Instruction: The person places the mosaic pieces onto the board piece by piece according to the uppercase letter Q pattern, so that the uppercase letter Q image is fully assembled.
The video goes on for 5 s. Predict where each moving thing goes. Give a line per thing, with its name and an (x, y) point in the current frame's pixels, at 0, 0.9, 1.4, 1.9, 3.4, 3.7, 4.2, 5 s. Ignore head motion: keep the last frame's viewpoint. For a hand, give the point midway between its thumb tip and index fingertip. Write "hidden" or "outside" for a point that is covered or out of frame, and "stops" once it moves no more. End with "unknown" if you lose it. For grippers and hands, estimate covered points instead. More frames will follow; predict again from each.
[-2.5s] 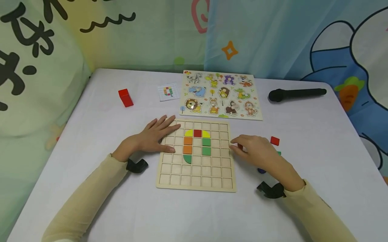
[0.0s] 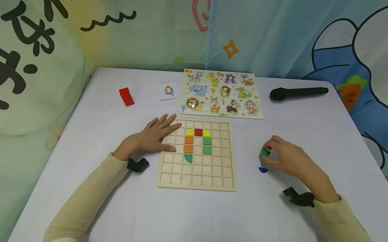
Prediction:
green quarter-circle mosaic piece: (264, 154) (241, 153) (228, 155) (217, 158) (206, 159) stops
right hand: (266, 154) (243, 154) (231, 156) (220, 159) (211, 160) (213, 161) (219, 155) (265, 142)

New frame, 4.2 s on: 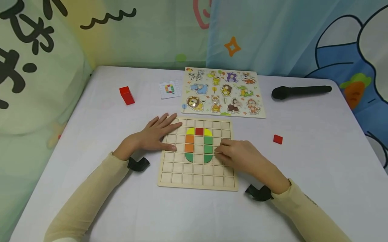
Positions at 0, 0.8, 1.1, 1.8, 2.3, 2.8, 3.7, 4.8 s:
red square mosaic piece: (278, 139) (278, 139) (278, 139) (277, 139) (276, 140) (256, 146) (222, 156) (199, 158)
right hand: (220, 155) (267, 142) (282, 142) (282, 143) (280, 143) (262, 148) (230, 157) (206, 159)

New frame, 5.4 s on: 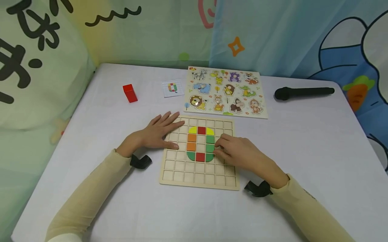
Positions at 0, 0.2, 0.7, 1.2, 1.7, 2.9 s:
blue semicircle mosaic piece: (266, 170) (266, 170) (266, 170) (265, 170) (265, 167) (227, 167)
right hand: (219, 151) (232, 148) (259, 153) (269, 166) (268, 169) (232, 169)

